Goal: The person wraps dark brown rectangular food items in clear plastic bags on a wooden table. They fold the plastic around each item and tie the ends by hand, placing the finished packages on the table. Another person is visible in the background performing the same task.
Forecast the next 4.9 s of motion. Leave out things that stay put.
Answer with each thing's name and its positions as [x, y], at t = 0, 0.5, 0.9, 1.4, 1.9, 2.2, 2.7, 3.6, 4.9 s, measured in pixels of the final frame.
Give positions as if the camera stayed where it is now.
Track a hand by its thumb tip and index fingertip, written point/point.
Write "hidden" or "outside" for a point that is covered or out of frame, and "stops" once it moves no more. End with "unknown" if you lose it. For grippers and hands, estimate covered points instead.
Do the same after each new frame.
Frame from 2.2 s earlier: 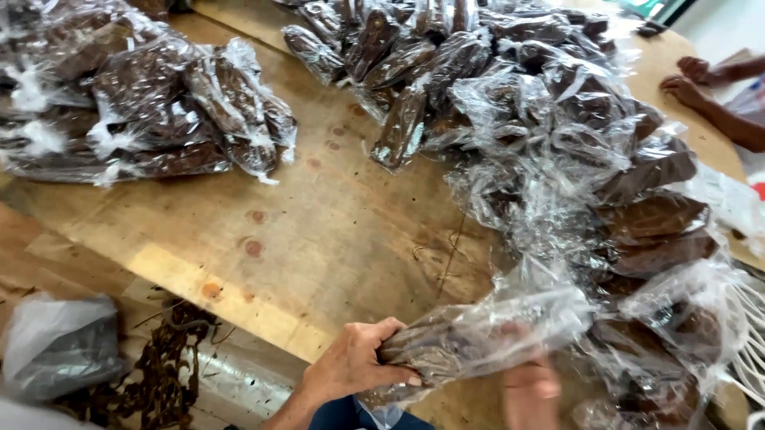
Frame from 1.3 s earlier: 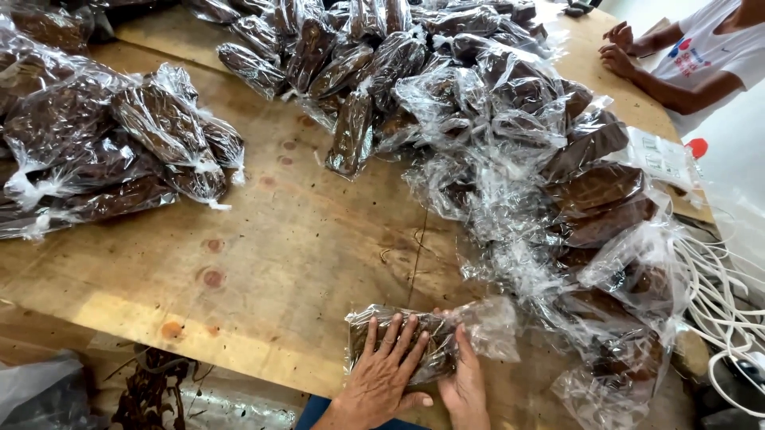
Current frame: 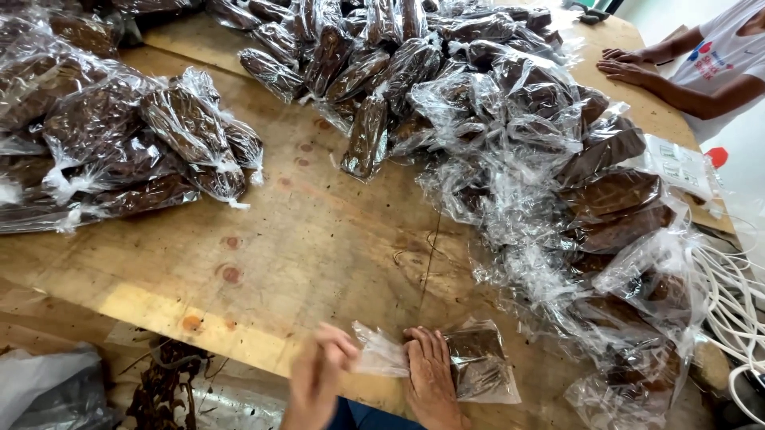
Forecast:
clear plastic bag of brown food: [466, 361] [473, 356] [471, 357] [470, 358] [468, 360] [474, 361] [474, 362] [482, 361] outside
left hand: [341, 354]/[359, 361] [389, 357]/[385, 354] [395, 357]/[384, 360] [396, 360]/[390, 379] [382, 369]/[368, 371] [391, 364]/[398, 384] [382, 372]/[362, 375] [390, 370]/[374, 374] outside/[461, 425]
right hand: [404, 366]/[405, 357] [393, 375]/[406, 336] [411, 346]/[408, 326] [401, 349]/[399, 342] [394, 364]/[404, 377] [402, 365]/[395, 367] [398, 368]/[392, 370] [406, 376]/[408, 384] outside

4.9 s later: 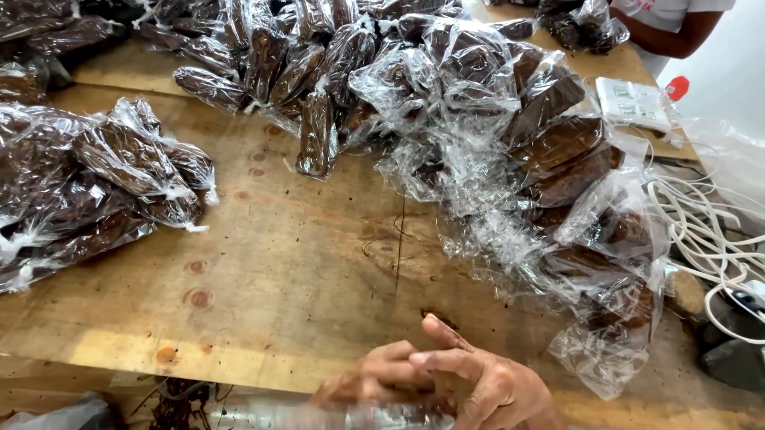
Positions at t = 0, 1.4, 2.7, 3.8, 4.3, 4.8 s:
clear plastic bag of brown food: [377, 416] [393, 319] [400, 365] hidden hidden hidden
left hand: [426, 410]/[442, 396] [403, 340]/[402, 330] [352, 334]/[349, 330] [151, 281]/[110, 257] [315, 339]/[318, 325] [327, 341]/[329, 329]
right hand: outside [420, 332]/[416, 323] [400, 387]/[402, 353] [466, 339]/[468, 320] [475, 316]/[483, 298] [516, 264]/[539, 237]

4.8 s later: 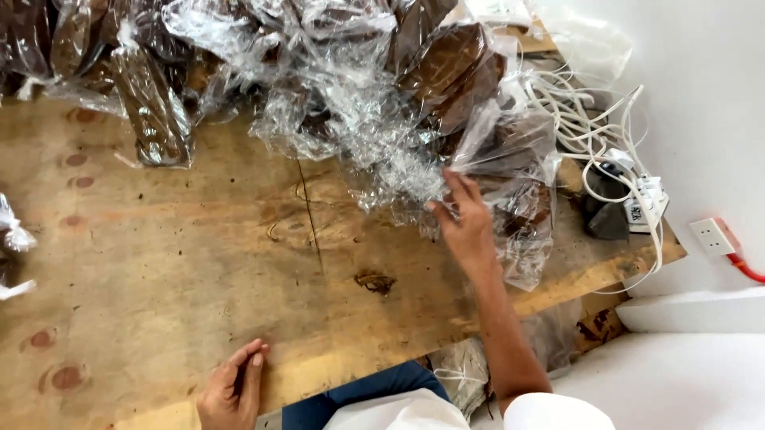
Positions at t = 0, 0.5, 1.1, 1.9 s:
clear plastic bag of dark brown food: [508, 143] [367, 309] [334, 325] [350, 303]
left hand: [259, 360]/[257, 346] [321, 362]/[299, 321] [163, 416]/[175, 406] [246, 386]/[241, 382]
right hand: [430, 207]/[444, 172] [336, 410]/[318, 367] [320, 378]/[314, 300] [313, 355]/[303, 326]

